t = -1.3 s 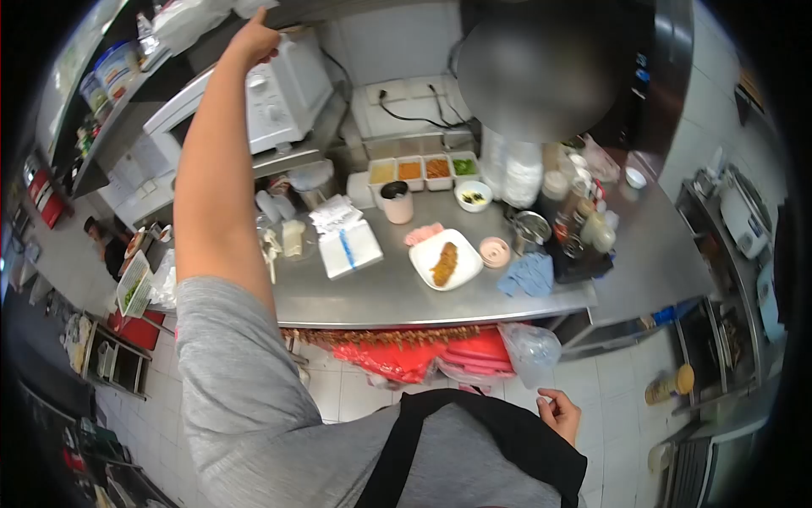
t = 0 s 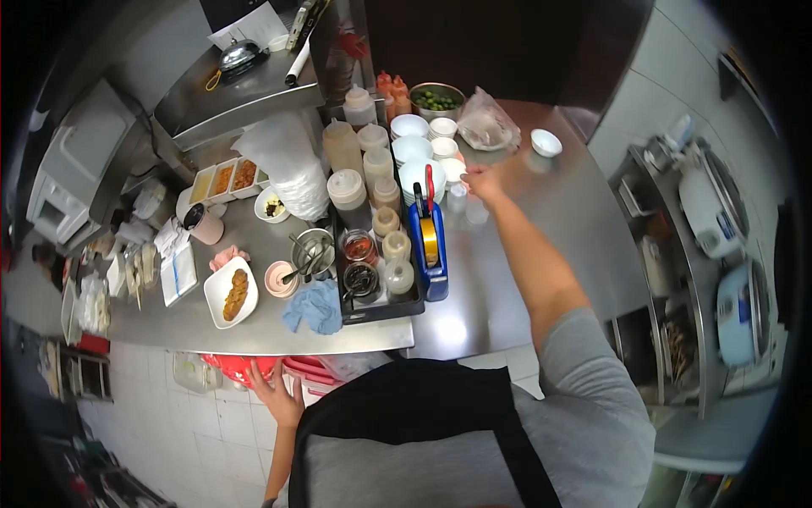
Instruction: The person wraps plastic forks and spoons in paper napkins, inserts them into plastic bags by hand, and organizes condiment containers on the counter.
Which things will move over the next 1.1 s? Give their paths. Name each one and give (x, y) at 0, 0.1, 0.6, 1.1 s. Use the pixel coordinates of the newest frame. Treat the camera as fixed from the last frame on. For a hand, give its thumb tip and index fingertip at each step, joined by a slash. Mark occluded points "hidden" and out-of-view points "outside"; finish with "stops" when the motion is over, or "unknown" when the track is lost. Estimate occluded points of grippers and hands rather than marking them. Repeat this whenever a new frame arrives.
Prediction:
small white sauce cup: (452, 169) (452, 169) (451, 168) (467, 152)
left hand: (299, 378)/(279, 362) (311, 400)/(291, 385) (350, 427)/(329, 422) (350, 432)/(332, 425)
right hand: (460, 175)/(464, 172) (456, 176)/(464, 173) (451, 164)/(455, 159) (470, 151)/(475, 151)

